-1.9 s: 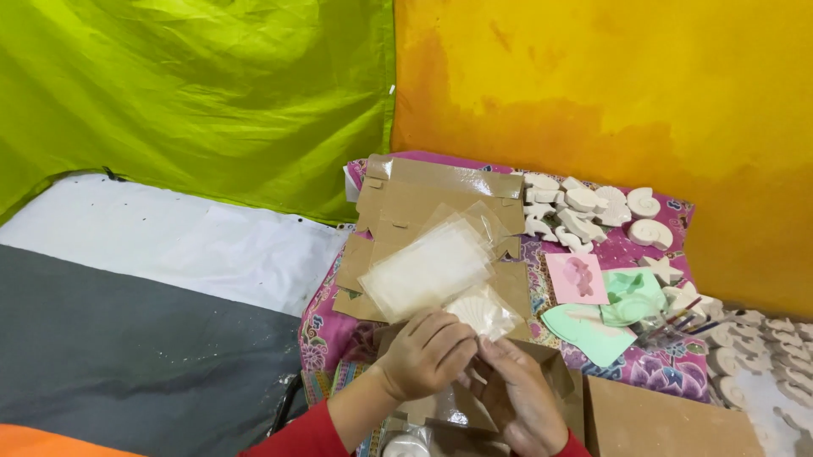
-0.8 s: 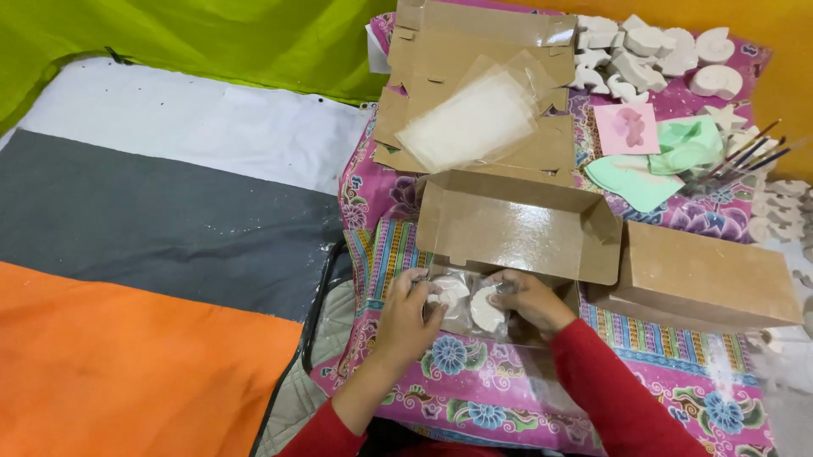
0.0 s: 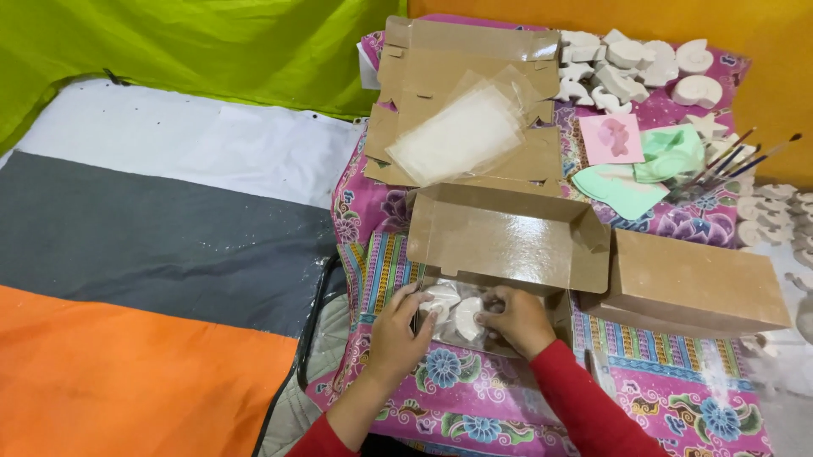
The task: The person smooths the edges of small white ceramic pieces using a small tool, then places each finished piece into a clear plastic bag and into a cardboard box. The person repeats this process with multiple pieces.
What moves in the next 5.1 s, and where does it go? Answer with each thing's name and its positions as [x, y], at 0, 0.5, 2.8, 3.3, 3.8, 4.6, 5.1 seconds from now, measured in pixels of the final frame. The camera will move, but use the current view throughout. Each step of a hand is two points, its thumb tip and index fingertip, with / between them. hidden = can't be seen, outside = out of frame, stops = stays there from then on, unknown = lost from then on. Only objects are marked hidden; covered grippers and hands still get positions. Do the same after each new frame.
white ceramic turtle-like figurine: [628, 53] [628, 53] hidden hidden [777, 134] [559, 348] [654, 373]
small metal smoothing tool: [591, 367] [591, 367] hidden hidden hidden [600, 367] [738, 409]
right hand: [478, 320]/[480, 301] [460, 322]/[463, 300] [621, 58]/[618, 35] [652, 46]/[648, 25] [776, 157]/outside [590, 380]/[602, 379] [713, 424]/[710, 415]

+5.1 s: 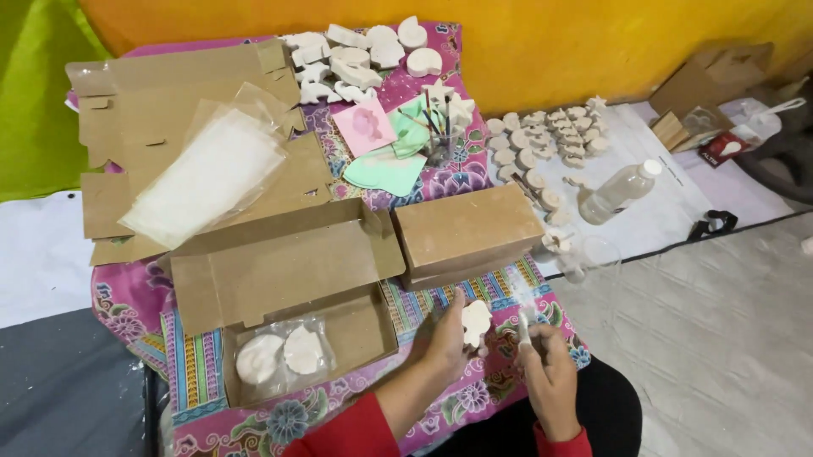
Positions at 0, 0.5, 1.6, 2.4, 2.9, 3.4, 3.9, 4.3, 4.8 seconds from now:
small metal smoothing tool: [523, 331] [494, 321] [497, 318] [499, 319] [496, 330] [489, 344] [490, 343] [489, 339] [498, 332]
left hand: [460, 289]/[482, 311] [451, 290]/[483, 294] [464, 302]/[487, 319] [465, 301]/[488, 326] [468, 298]/[479, 334] [460, 293]/[464, 294] [449, 296]/[455, 294] [456, 298]/[464, 302] [454, 299]/[466, 301]
right hand: [527, 344]/[524, 337] [498, 328]/[493, 312] [501, 331]/[493, 310] [499, 330]/[494, 311] [497, 345]/[489, 324] [495, 363]/[477, 344] [497, 365]/[486, 343] [498, 360]/[484, 337] [502, 347]/[498, 327]

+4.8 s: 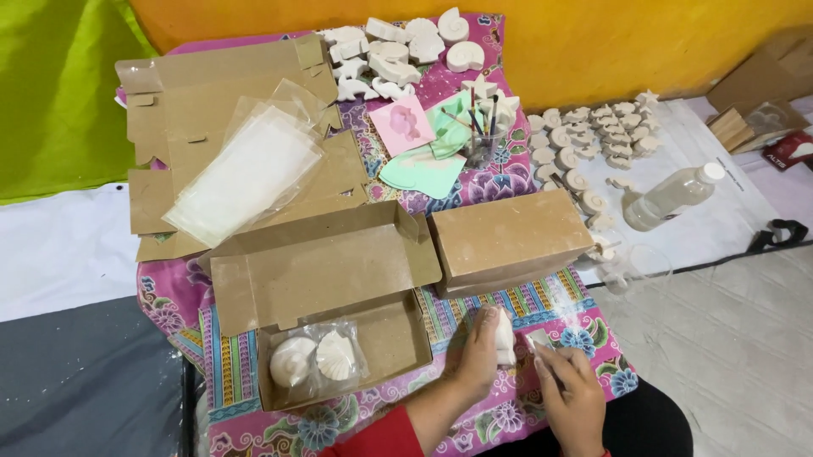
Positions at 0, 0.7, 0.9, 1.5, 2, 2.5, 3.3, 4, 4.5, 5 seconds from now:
small metal smoothing tool: [535, 348] [524, 323] [513, 331] [527, 328] [531, 323] [540, 308] [527, 333] [534, 335] [519, 320] [528, 322]
left hand: [489, 310]/[501, 313] [487, 309]/[513, 322] [493, 311]/[513, 322] [489, 306]/[505, 325] [506, 316]/[514, 339] [489, 305]/[508, 313] [473, 299]/[500, 306] [474, 299]/[502, 305] [482, 299]/[505, 313] [474, 296]/[504, 309]
right hand: [539, 364]/[536, 342] [529, 339]/[528, 315] [521, 350]/[515, 328] [534, 345]/[531, 321] [542, 335]/[529, 316] [545, 322]/[546, 298] [524, 335]/[524, 324] [535, 346]/[538, 321] [536, 337]/[522, 309] [541, 333]/[531, 315]

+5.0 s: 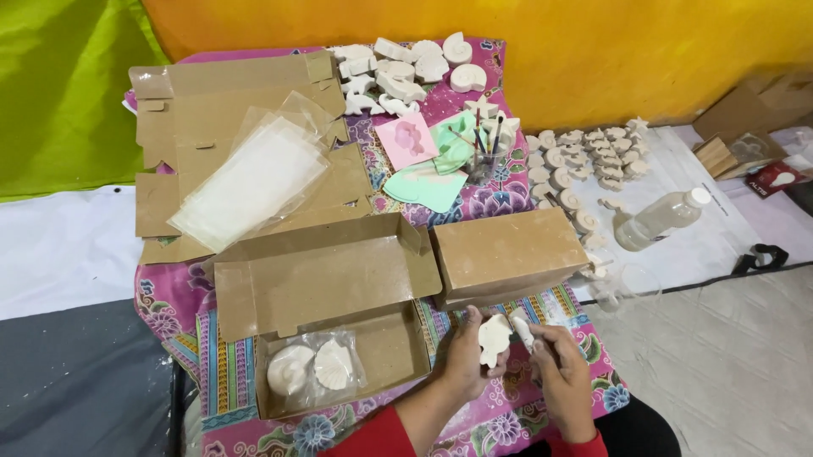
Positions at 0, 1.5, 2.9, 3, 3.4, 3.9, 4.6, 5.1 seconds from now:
white ceramic turtle-like figurine: [494, 339] [498, 334] [512, 337] [510, 353] [514, 357] [509, 355] [506, 349] [501, 347]
small metal smoothing tool: [525, 334] [498, 353] [506, 342] [522, 330] [532, 333] [528, 332] [531, 323] [520, 335]
left hand: [473, 307]/[502, 320] [470, 308]/[499, 313] [495, 323]/[520, 331] [499, 317]/[516, 346] [502, 325]/[523, 339] [495, 322]/[508, 340] [489, 322]/[510, 338] [497, 320]/[508, 332]
right hand: [538, 344]/[528, 327] [501, 370]/[498, 354] [511, 359]/[512, 342] [528, 351]/[529, 336] [539, 351]/[541, 339] [535, 349]/[536, 334] [539, 339]/[536, 326] [536, 353]/[526, 331]

